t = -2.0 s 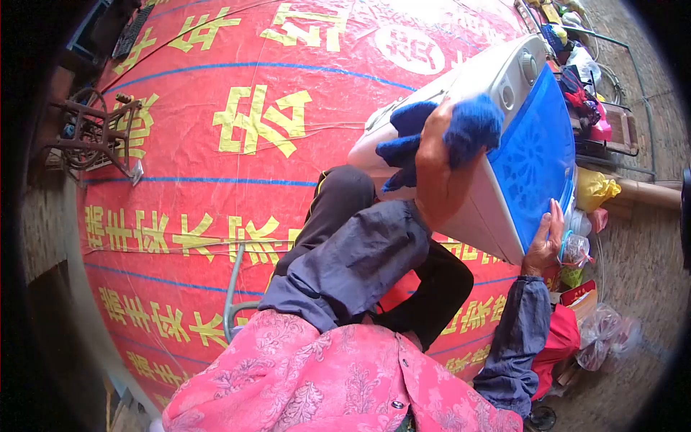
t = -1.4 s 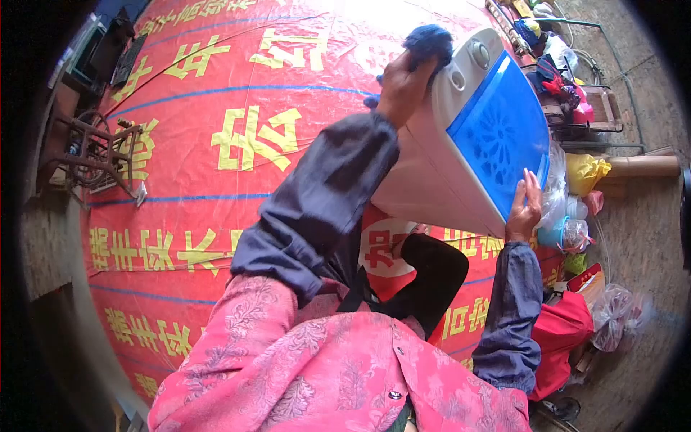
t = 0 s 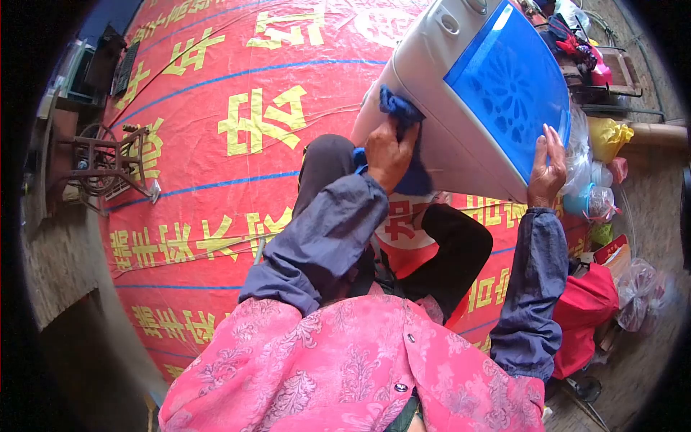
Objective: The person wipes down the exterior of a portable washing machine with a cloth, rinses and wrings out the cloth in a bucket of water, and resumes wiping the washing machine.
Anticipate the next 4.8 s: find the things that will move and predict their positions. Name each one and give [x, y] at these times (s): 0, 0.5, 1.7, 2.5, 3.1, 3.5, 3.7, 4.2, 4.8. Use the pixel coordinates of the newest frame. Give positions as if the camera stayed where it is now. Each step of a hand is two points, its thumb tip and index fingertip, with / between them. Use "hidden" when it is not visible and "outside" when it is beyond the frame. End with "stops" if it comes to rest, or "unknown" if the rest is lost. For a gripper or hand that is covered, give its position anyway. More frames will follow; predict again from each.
blue cloth: [402, 121] [383, 133] [354, 117] [452, 162] [460, 246] [456, 215] [509, 230] [469, 167] [490, 243]
left hand: [415, 124]/[407, 120] [404, 134]/[390, 138] [374, 128]/[364, 120] [464, 187]/[461, 175] [486, 231]/[481, 226] [498, 197]/[480, 195] [535, 120]/[524, 98] [519, 108]/[528, 89] [495, 53]/[494, 15]
right hand: [543, 138]/[547, 126] [543, 137]/[548, 125] [542, 138]/[546, 125] [546, 141]/[552, 137] [473, 248]/[457, 233] [464, 234]/[462, 223] [528, 220]/[527, 212] [479, 158]/[476, 150] [503, 246]/[502, 239]

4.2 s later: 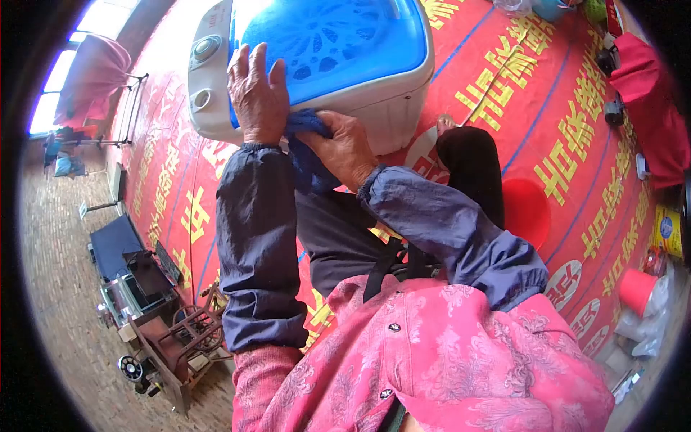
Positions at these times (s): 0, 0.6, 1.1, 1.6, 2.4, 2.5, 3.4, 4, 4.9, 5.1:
blue cloth: [308, 146] [449, 149] [472, 152] [429, 156] [412, 135] [410, 135] [376, 90] [266, 51] [232, 62] [216, 68]
left hand: [282, 61]/[265, 45] [232, 64]/[198, 59] [214, 66]/[179, 77] [216, 68]/[184, 81] [214, 98]/[187, 109] [212, 103]/[186, 109] [176, 45]/[174, 37] [178, 65]/[177, 60] [228, 232]/[223, 227] [226, 226]/[221, 222]
right hand: [299, 135]/[301, 127] [464, 136]/[458, 131] [491, 140]/[486, 134] [442, 135]/[437, 133] [420, 113]/[418, 114] [419, 118]/[417, 118] [380, 75]/[383, 72] [256, 38]/[268, 36] [218, 42]/[229, 43] [198, 87]/[211, 86]

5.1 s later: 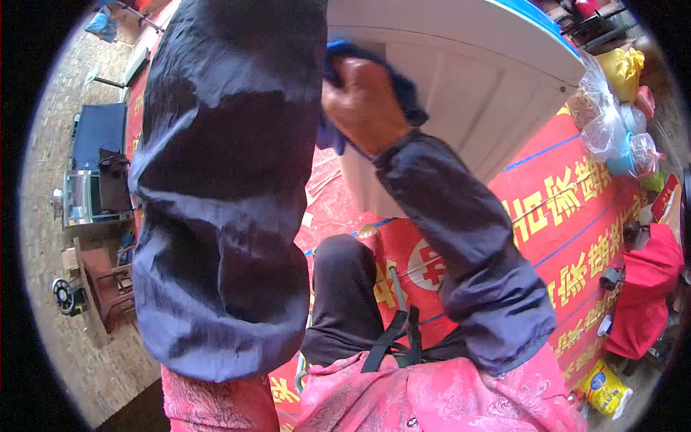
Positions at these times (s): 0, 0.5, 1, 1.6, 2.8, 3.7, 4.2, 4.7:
blue cloth: [356, 70] [358, 87] [367, 190] [408, 129] [412, 169] [510, 163] [439, 212] [538, 163]
left hand: [235, 245]/[230, 234] [234, 229]/[231, 218] [233, 230]/[230, 217] [223, 211]/[221, 196] [252, 129]/[259, 110] [286, 46]/[304, 28] outside outside
right hand: [313, 76]/[329, 89] [361, 68]/[363, 80] [381, 175]/[387, 178] [357, 147]/[355, 126] [419, 170]/[424, 155] [563, 105]/[562, 92] [441, 211]/[446, 205] [565, 129]/[564, 117]

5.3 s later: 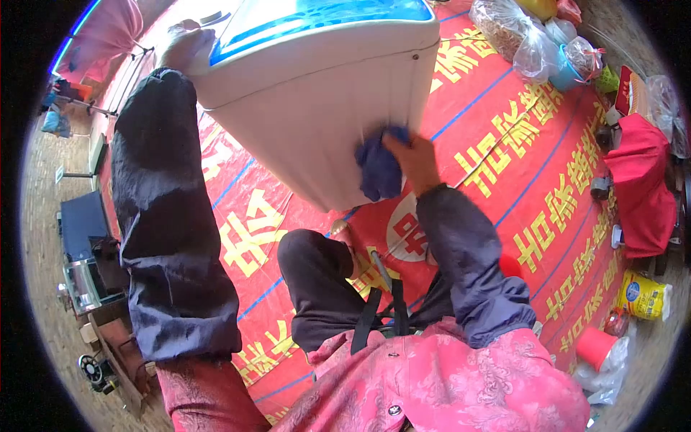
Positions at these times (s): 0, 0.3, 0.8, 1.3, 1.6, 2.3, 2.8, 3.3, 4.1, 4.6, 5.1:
blue cloth: [380, 162] [342, 115] [367, 147] [465, 81] [443, 87] [504, 220] [532, 244] [524, 287] [545, 253] [483, 217] [446, 189]
left hand: [212, 40]/[209, 38] [202, 46]/[195, 44] [205, 53]/[193, 48] [205, 56]/[198, 52] [209, 57]/[200, 50] [207, 121]/[196, 111] [221, 146]/[198, 136] [502, 298]/[510, 264] [567, 252]/[552, 224] [456, 132]/[454, 82] [462, 133]/[456, 90]
right hand: [386, 137]/[385, 138] [335, 54]/[337, 56] [409, 113]/[404, 113] [471, 54]/[453, 55] [468, 70]/[452, 63] [545, 193]/[532, 187] [568, 230]/[557, 219] [577, 279]/[560, 264] [549, 247]/[538, 231] [489, 220]/[477, 214] [451, 188]/[445, 190]

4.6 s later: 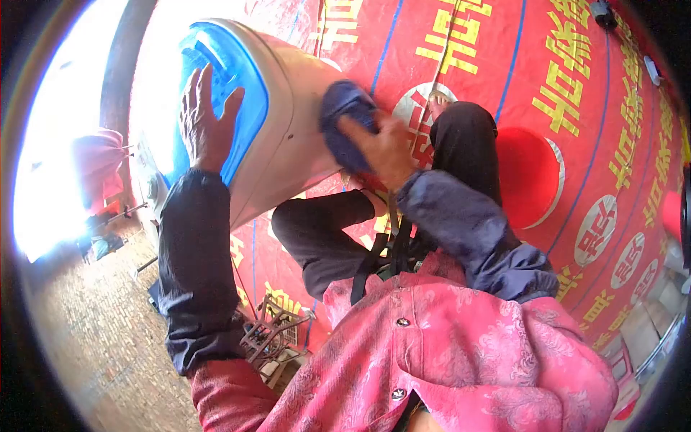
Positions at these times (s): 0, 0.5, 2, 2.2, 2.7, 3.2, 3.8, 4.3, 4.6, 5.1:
blue cloth: [348, 121] [346, 106] [355, 99] [335, 92] [348, 96] [333, 89] [282, 37] [293, 65] [244, 21] [333, 154]
left hand: [239, 90]/[207, 66] [242, 87]/[217, 66] [235, 94]/[221, 74] stops
right hand: [341, 124]/[350, 119] [345, 103]/[352, 106] [351, 94]/[361, 99] [334, 92]/[347, 92] [344, 93]/[356, 95] [328, 91]/[343, 93] [279, 46]/[292, 42] [285, 77]/[296, 61] [239, 27]/[254, 23] [336, 135]/[330, 109]

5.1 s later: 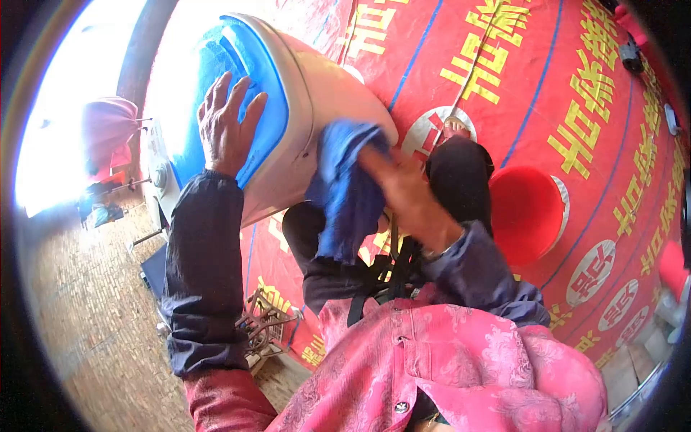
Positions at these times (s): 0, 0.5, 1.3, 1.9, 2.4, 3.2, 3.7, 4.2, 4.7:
blue cloth: [348, 184] [366, 128] [304, 57] [373, 141] [380, 104] [369, 161] [363, 138] [321, 137] [316, 145]
white portable washing machine with blue lid: [275, 121] [275, 121] [275, 121] [275, 121] [277, 123] [278, 122] [261, 137] [247, 168] [244, 172]
right hand: [354, 167]/[351, 136] [374, 114]/[362, 116] [294, 82]/[301, 53] [369, 171]/[375, 140] [376, 107]/[383, 104] [380, 144]/[376, 149] [359, 136]/[360, 141] [312, 154]/[315, 140] [308, 161]/[313, 147]

